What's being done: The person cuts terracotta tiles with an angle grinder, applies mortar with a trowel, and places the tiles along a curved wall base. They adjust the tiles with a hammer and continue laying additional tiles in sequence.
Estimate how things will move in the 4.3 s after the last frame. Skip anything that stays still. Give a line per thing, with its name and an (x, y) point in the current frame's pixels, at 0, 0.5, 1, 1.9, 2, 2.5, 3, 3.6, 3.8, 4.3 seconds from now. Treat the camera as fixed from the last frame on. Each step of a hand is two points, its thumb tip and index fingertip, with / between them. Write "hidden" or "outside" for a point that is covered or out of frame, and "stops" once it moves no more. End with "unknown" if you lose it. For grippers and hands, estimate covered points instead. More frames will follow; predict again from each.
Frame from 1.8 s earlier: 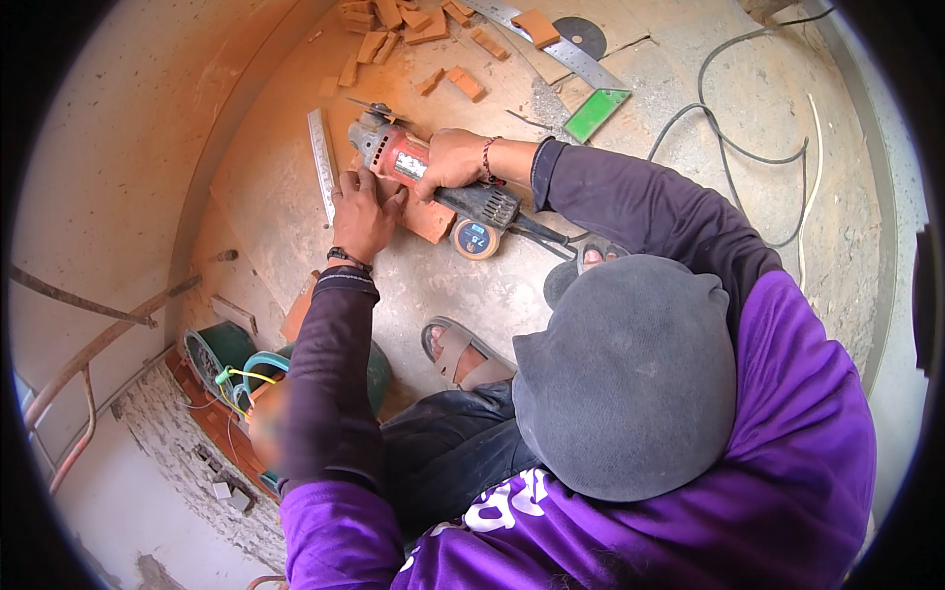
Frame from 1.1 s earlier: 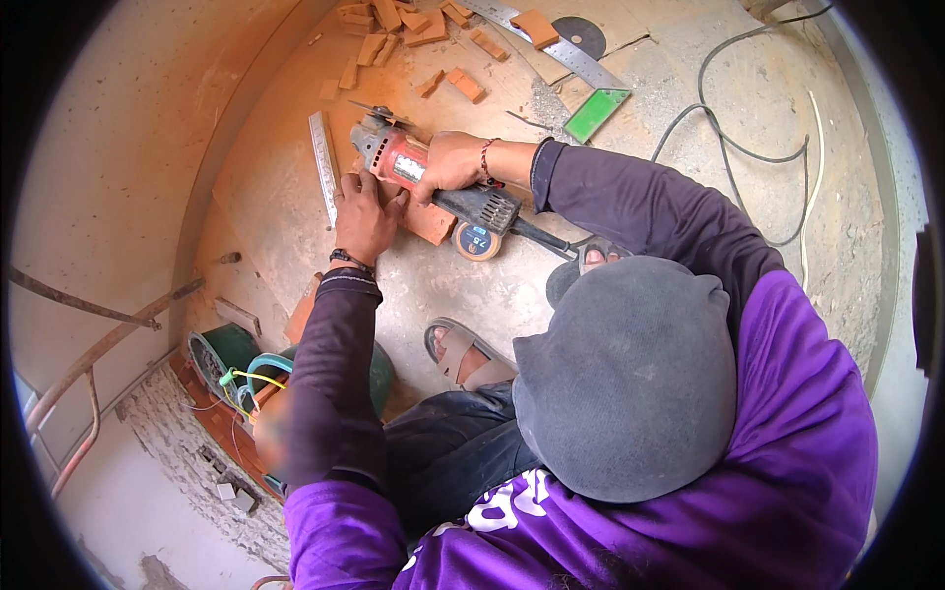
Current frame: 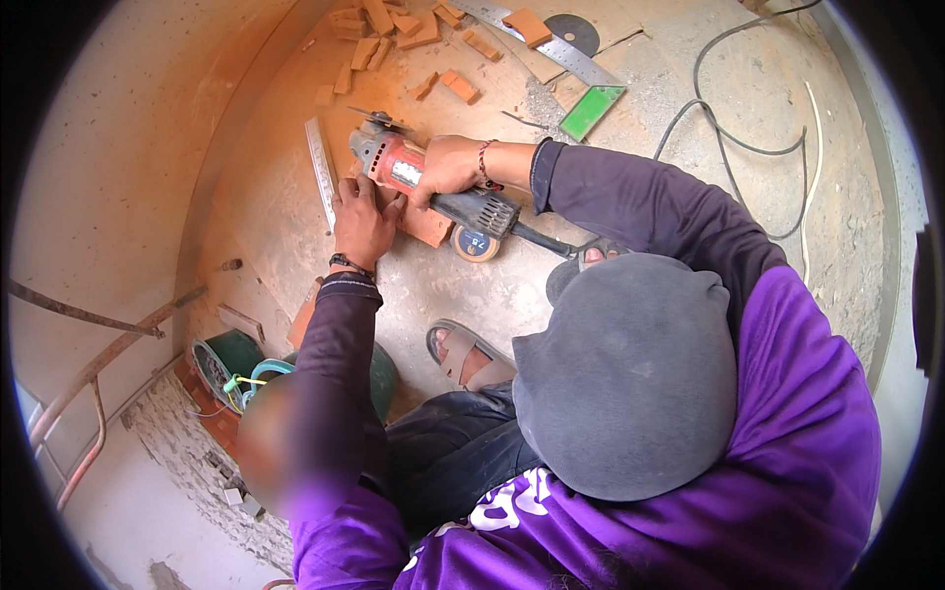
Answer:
red and black angle grinder: (431, 180) (431, 181) (432, 180) (428, 179) (428, 179) (428, 178) (439, 185) (444, 188) (446, 186) (468, 177)
right hand: (422, 213)/(442, 195) (422, 213)/(440, 196) (423, 213)/(440, 197) (418, 212)/(438, 195) (418, 213)/(438, 195) (416, 213)/(437, 196) (428, 217)/(451, 202) (436, 220)/(458, 206) (435, 220)/(456, 207) (469, 202)/(483, 187)

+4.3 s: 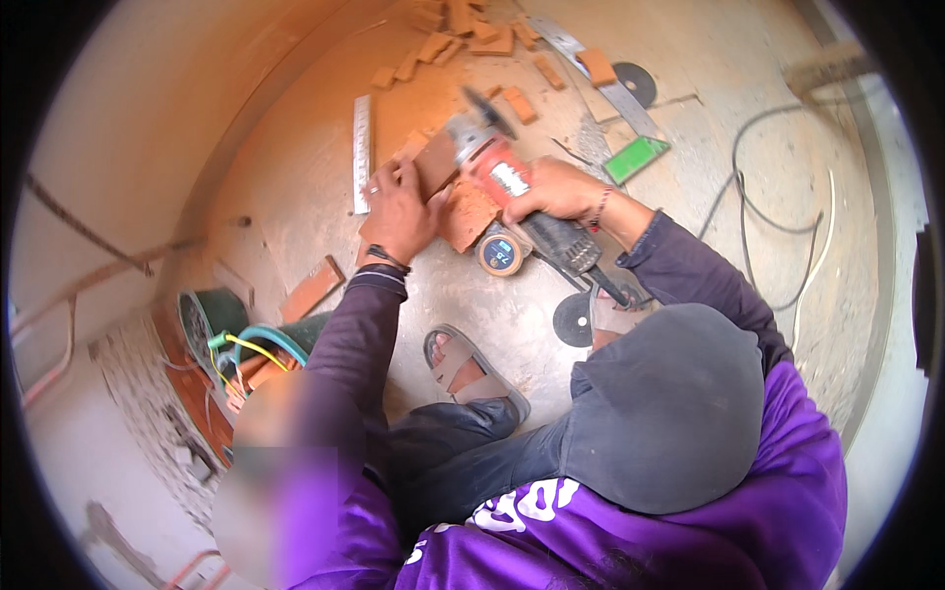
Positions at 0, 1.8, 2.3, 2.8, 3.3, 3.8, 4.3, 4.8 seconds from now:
red and black angle grinder: (523, 192) (617, 25) stops
long terracotta tile: (415, 183) (400, 187) (261, 352) (216, 286) (204, 393) outside outside outside
left hand: (442, 194)/(407, 161) (421, 185)/(396, 170) (210, 335)/(280, 305) (156, 263)/(230, 222) (161, 374)/(204, 343) outside outside outside
right hand: (508, 216)/(521, 206) (609, 43)/(626, 22) unknown

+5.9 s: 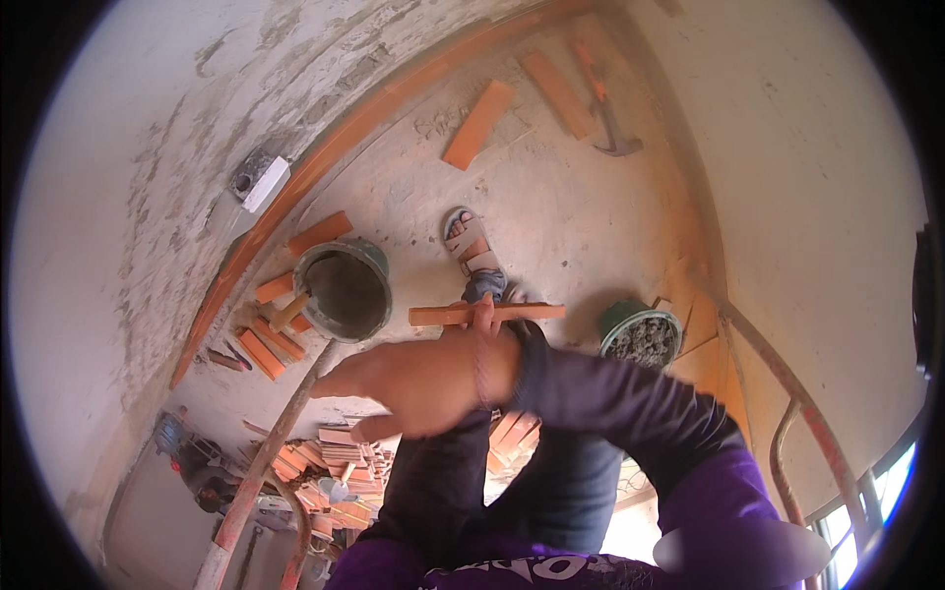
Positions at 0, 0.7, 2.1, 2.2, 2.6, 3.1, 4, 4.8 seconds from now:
long terracotta tile: (487, 314) (525, 178) (542, 16) (542, 15) (533, 12) (527, 11) stops
left hand: (483, 299)/(466, 301) (516, 166)/(513, 173) (530, 17)/(527, 17) (528, 15)/(526, 19) (523, 11)/(525, 19) (520, 9)/(515, 18) (523, 21)/(519, 20) (519, 20)/(512, 18)
right hand: (445, 326)/(432, 265) (594, 104)/(600, 95) (592, 4)/(585, 2) (592, 1)/(585, 0) outside outside (567, 2)/outside (557, 3)/outside

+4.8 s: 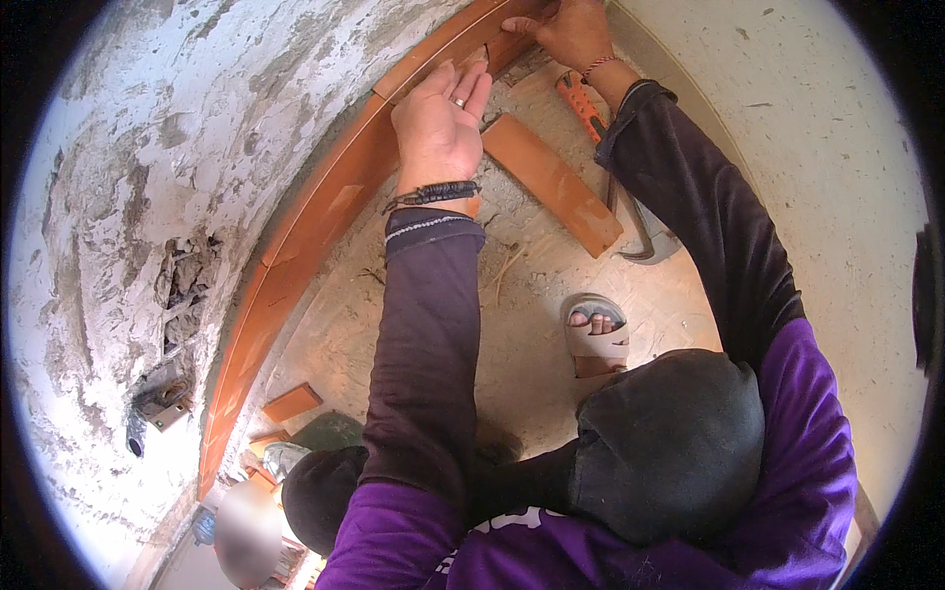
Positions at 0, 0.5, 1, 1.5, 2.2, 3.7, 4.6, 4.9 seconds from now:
long terracotta tile: (456, 38) (454, 43) (441, 53) (437, 57) (446, 54) (469, 35) (463, 45) (476, 41)
left hand: (444, 66)/(441, 67) (468, 84)/(456, 85) (398, 114)/(376, 78) (394, 101)/(377, 79) (386, 105)/(373, 82) (391, 107)/(377, 83) (391, 112)/(376, 82) (485, 127)/(434, 126)
right hand: (508, 18)/outside (512, 21)/outside (509, 17)/outside (511, 18)/outside (511, 15)/outside (513, 19)/outside (512, 11)/outside (542, 5)/outside

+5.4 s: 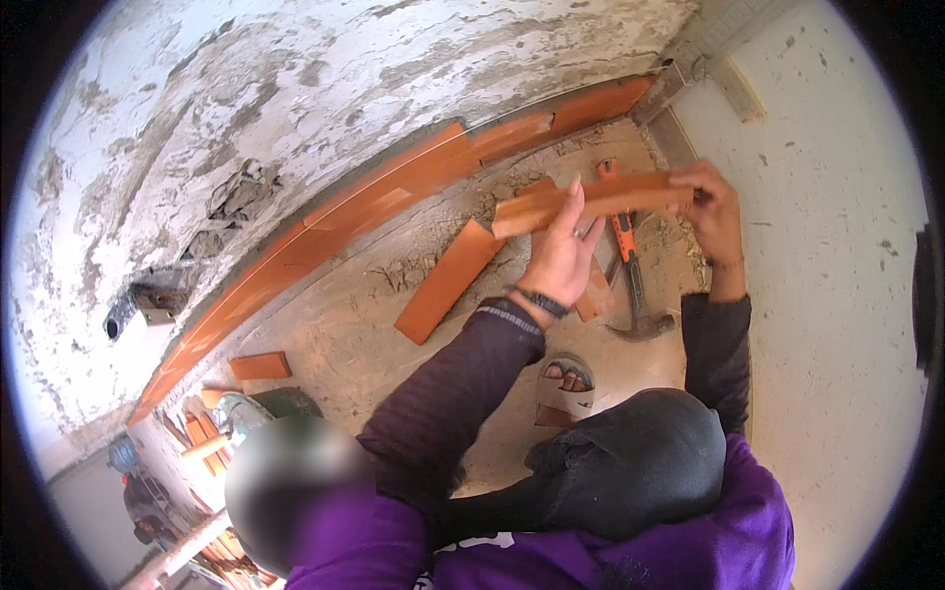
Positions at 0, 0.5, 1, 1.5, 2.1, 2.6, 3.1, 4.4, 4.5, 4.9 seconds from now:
long terracotta tile: (594, 199) (283, 390) (235, 471) (221, 513) (337, 490) (340, 471) (309, 476) stops
wooden-handled trowel: (222, 441) (222, 441) (222, 441) (222, 441) (242, 416) (240, 389) (237, 352) (311, 343) (335, 351) (304, 324)
left hand: (571, 189)/(573, 178) (246, 339)/(273, 342) (199, 453)/(216, 440) (208, 500)/(208, 484) (316, 482)/(325, 472) (317, 464)/(330, 471) (238, 452)/(236, 439) (243, 449)/(243, 439) (245, 446)/(243, 436) (244, 441)/(246, 440)
right hand: (667, 205)/(672, 182) (506, 333)/(501, 309) (641, 95)/(640, 87) (435, 235)/(445, 232) (206, 449)/(204, 438) (232, 426)/(234, 416) (231, 390)/(232, 379) (291, 378)/(308, 358) (304, 376)/(316, 355) (279, 354)/(292, 340)

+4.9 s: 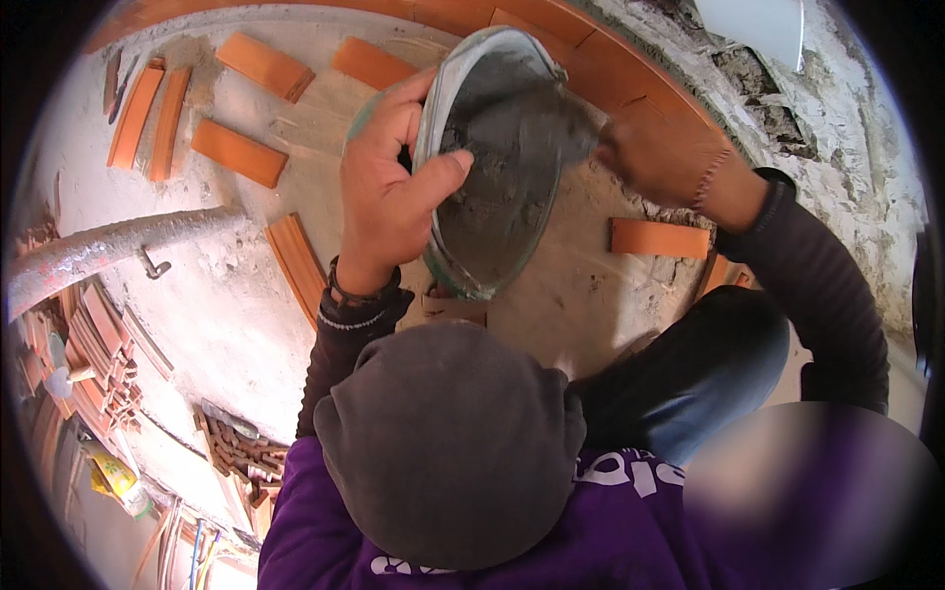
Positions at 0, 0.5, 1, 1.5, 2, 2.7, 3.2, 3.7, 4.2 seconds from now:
long terracotta tile: (300, 268) (300, 268) (300, 268) (300, 268) (300, 268) (300, 268) (300, 268) (309, 284) (286, 351)
green mortar bucket: (487, 162) (479, 161) (475, 162) (466, 166) (475, 165) (480, 169) (390, 153) (363, 169) (363, 169)
wooden-handled trowel: (579, 136) (553, 165) (521, 203) (537, 179) (547, 145) (523, 180) (486, 180) (497, 154) (501, 148)
left hand: (459, 160)/(440, 159) (446, 156)/(437, 152) (430, 160)/(418, 158) (420, 163)/(409, 161) (446, 166)/(418, 173) (455, 178)/(426, 184) (241, 153)/(276, 133) (330, 275)/(293, 286) (291, 331)/(288, 316)
right hand: (616, 151)/(632, 158) (589, 188)/(602, 183) (530, 217)/(552, 214) (564, 187)/(572, 175) (576, 152)/(593, 151) (545, 193)/(558, 191) (522, 182)/(562, 196) (553, 155)/(595, 184) (556, 156)/(590, 187)

